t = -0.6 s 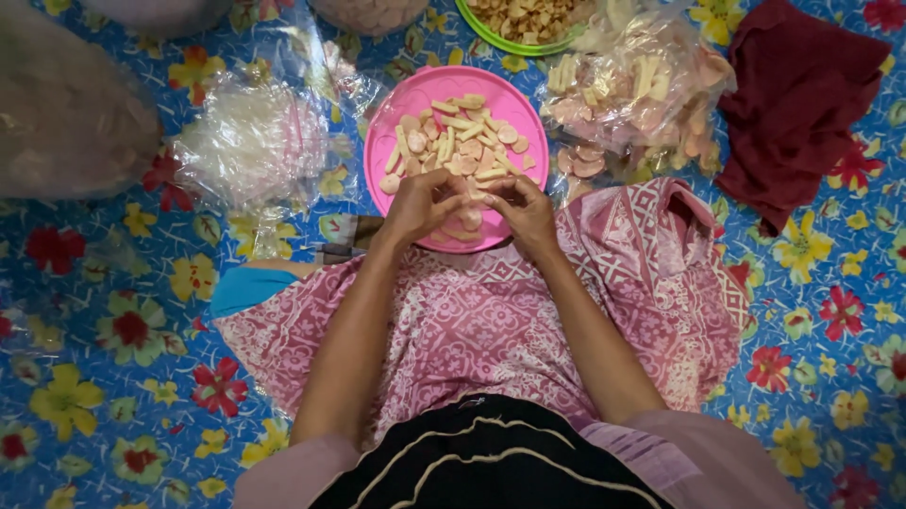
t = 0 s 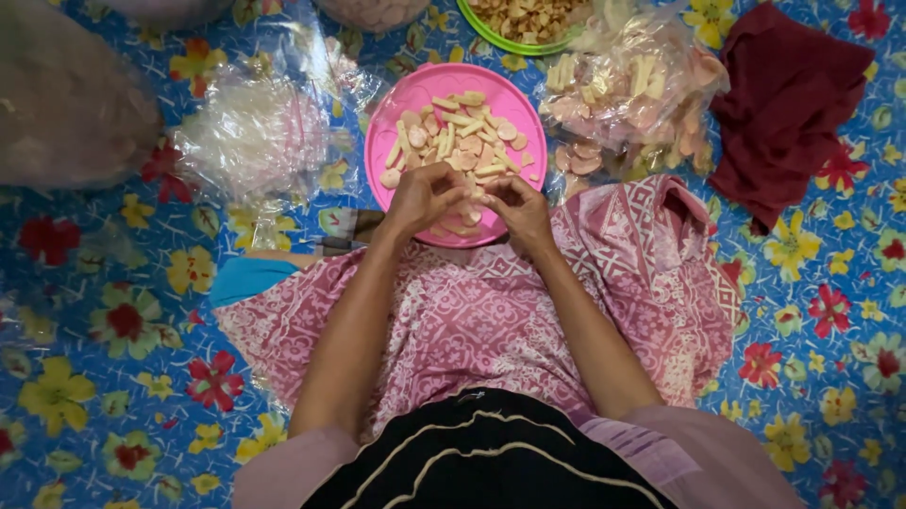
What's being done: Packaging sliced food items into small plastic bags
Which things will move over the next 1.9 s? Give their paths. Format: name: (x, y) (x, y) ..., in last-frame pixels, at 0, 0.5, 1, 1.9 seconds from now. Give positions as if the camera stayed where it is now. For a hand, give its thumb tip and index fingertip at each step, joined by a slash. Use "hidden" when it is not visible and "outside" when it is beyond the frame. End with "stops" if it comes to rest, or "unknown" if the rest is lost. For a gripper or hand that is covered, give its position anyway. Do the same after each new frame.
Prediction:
left hand: (468, 196)/(464, 186) (470, 194)/(467, 188) (467, 195)/(467, 169) (463, 216)/(467, 188)

